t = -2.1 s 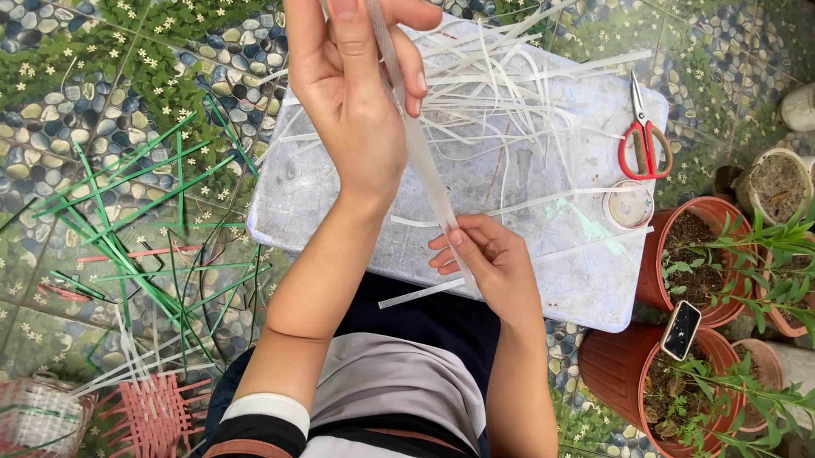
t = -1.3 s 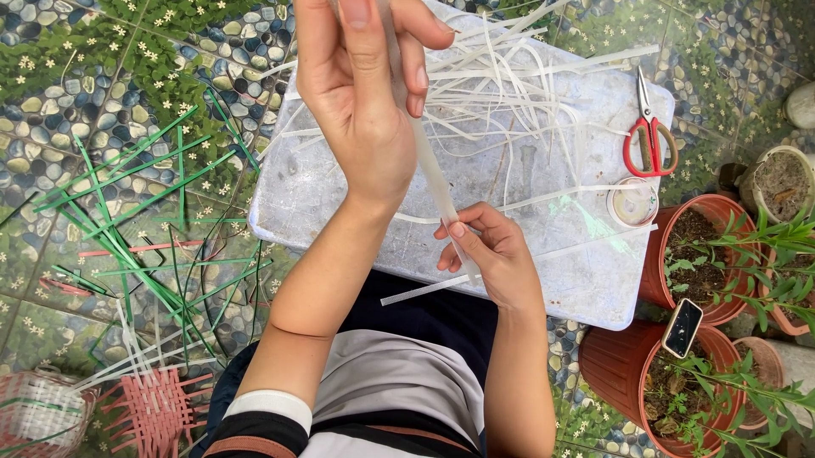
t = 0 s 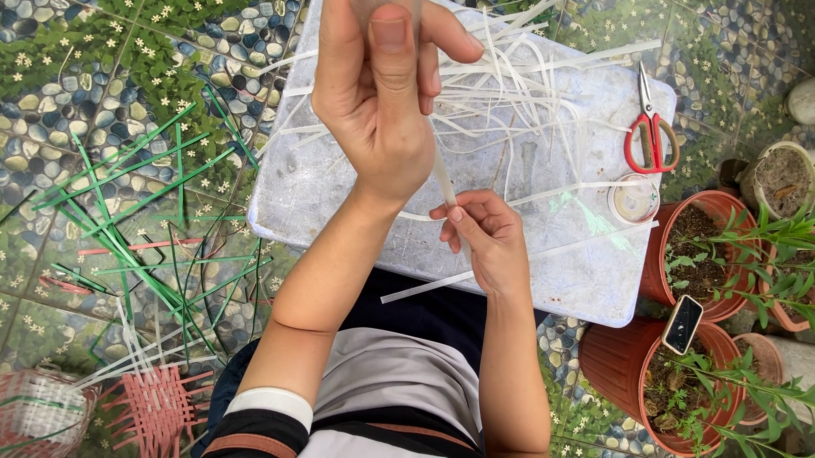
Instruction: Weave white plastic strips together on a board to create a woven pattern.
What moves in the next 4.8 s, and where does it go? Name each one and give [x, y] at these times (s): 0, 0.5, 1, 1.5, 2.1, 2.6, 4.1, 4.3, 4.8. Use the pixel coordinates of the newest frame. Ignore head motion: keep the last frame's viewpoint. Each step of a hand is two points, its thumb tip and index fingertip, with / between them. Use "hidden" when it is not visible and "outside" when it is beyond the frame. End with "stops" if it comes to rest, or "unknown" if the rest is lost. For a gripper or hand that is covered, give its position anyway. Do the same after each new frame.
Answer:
bundle of white plastic strips: [432, 140] [434, 141] [431, 125] [546, 137] [663, 187] [691, 219] [667, 218] [523, 149] [327, 138]
left hand: [387, 25]/outside [389, 8]/outside outside [515, 197]/[539, 181] [514, 244]/[539, 215] [510, 295]/[528, 286] [505, 262]/[511, 261] [478, 278]/[476, 199] [340, 184]/[368, 228]
right hand: [452, 211]/[453, 206] [447, 214]/[450, 220] [453, 228]/[439, 247] [499, 228]/[496, 252] [617, 224]/[598, 249] [645, 246]/[633, 268] [627, 241]/[597, 259] [512, 221]/[509, 253] [403, 259]/[400, 281]

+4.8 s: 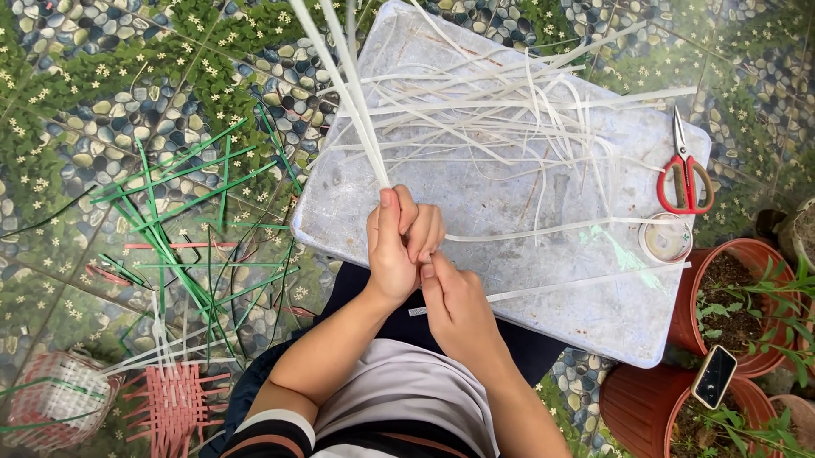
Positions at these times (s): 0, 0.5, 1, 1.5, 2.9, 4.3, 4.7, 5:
bundle of white plastic strips: [373, 150] [378, 151] [356, 174] [374, 202] [339, 232] [527, 243] [528, 293] [529, 259]
left hand: [382, 191]/[402, 234] [393, 172]/[401, 209] [327, 130]/[348, 168] [273, 131]/[328, 159] [117, 207]/[164, 235] [429, 227]/[422, 256] [483, 262]/[470, 291] [456, 239]/[445, 267]
right hand: [431, 268]/[426, 289] [446, 294]/[452, 320] [463, 322]/[473, 341] [479, 337]/[488, 356] [471, 312]/[474, 333] [595, 270]/[567, 291] [574, 273]/[549, 291] [610, 270]/[581, 288]

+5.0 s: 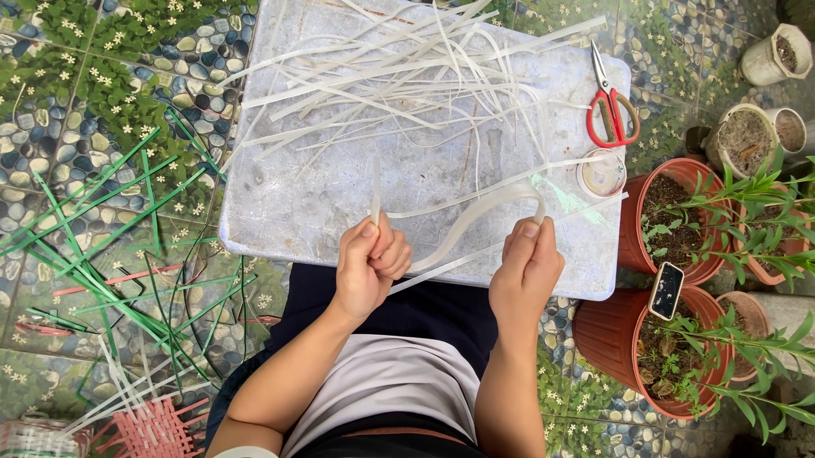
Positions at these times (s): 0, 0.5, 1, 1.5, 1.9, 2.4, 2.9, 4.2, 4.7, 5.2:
bundle of white plastic strips: [456, 232] [459, 249] [456, 265] [452, 231] [460, 263] [448, 227] [456, 226] [552, 256] [308, 199] [333, 155]
left hand: [377, 226]/[374, 258] [390, 231]/[382, 260] [413, 247]/[405, 277] [396, 239]/[391, 268] [408, 244]/[401, 273] [401, 240]/[394, 270] [346, 220]/[349, 248] [388, 238]/[422, 245] [118, 135]/[159, 126] [321, 187]/[356, 147]
right hand: [534, 227]/[511, 249] [520, 229]/[500, 253] [497, 236]/[479, 257] [519, 227]/[500, 252] [505, 230]/[491, 258] [512, 226]/[495, 250] [566, 226]/[537, 239] [702, 290]/[653, 328] [503, 268]/[513, 306] [462, 256]/[470, 294]

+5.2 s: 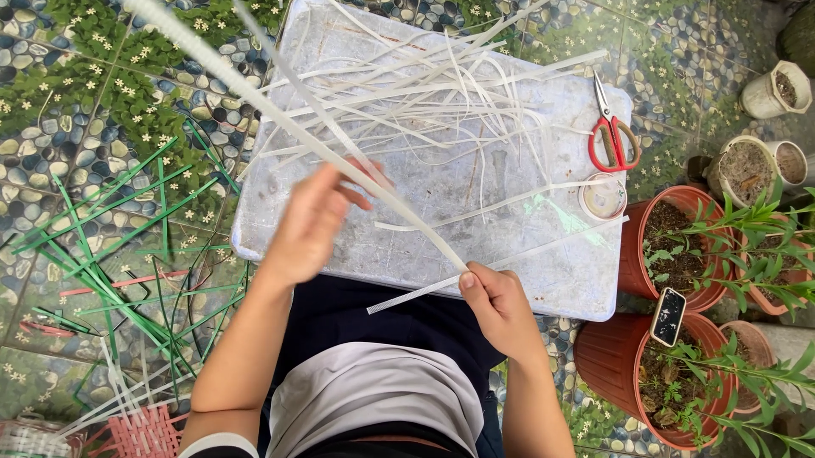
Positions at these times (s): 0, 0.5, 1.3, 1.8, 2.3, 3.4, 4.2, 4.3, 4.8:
bundle of white plastic strips: [350, 169] [389, 153] [461, 199] [450, 169] [457, 170] [702, 246] [690, 221] [691, 225] [656, 208]
left hand: [342, 197]/[374, 162] [419, 220]/[431, 236] [440, 255]/[458, 240] [438, 243]/[434, 244] [397, 230]/[403, 255] [171, 180]/[186, 191] [318, 201]/[332, 240] [313, 200]/[327, 251] [132, 231]/[149, 127]
right hand: [468, 270]/[475, 307] [437, 264]/[439, 296] [446, 280]/[453, 309] [443, 278]/[446, 307] [450, 279]/[448, 311] [635, 277]/[611, 300] [611, 269]/[592, 295] [611, 269]/[593, 295] [576, 266]/[564, 296]

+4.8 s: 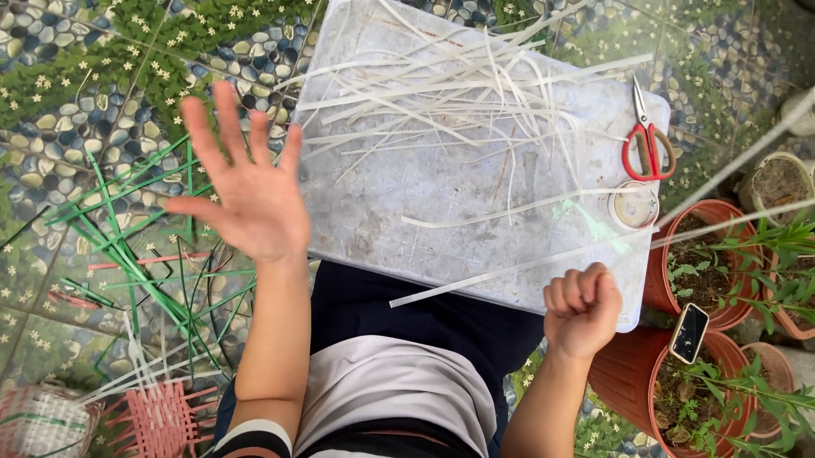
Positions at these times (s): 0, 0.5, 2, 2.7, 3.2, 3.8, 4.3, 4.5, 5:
bundle of white plastic strips: [694, 223] [511, 162] [443, 145] [694, 197] [745, 277] [756, 275] [744, 268] [703, 230] [423, 154]
left hand: [169, 206]/[190, 106] [471, 237]/[467, 212] [337, 40]/outside [258, 48]/[263, 72] [186, 40]/[198, 63] [176, 36]/[184, 59] [116, 66]/[25, 34] [134, 68]/[88, 17] [436, 180]/[459, 182]
right hand: [603, 276]/[588, 305] [471, 274]/[472, 304] [458, 279]/[471, 308] [605, 276]/[593, 304] [690, 301]/[662, 324] [689, 303]/[657, 323] [677, 297]/[647, 321] [625, 283]/[604, 313] [452, 272]/[453, 307]

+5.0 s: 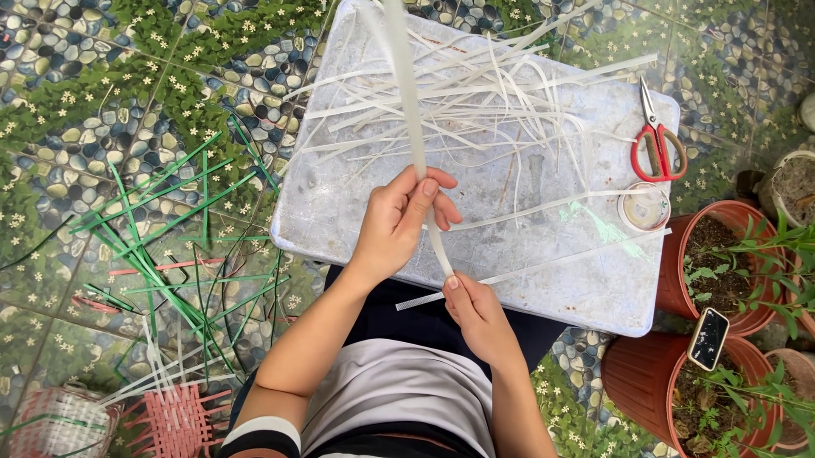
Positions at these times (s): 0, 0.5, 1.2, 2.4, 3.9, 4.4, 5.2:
bundle of white plastic strips: [419, 159] [420, 174] [397, 157] [377, 185] [581, 165] [482, 154] [496, 179]
left hand: [430, 184]/[453, 185] [427, 183]/[448, 183] [395, 174]/[427, 204] [295, 127]/[308, 134] [302, 173]/[322, 81] [485, 255]/[497, 245] [470, 248]/[484, 244]
right hand: [452, 275]/[453, 310] [463, 285]/[464, 315] [452, 275]/[449, 308] [527, 275]/[534, 309] [538, 270]/[539, 302] [473, 273]/[469, 304] [466, 280]/[464, 310]

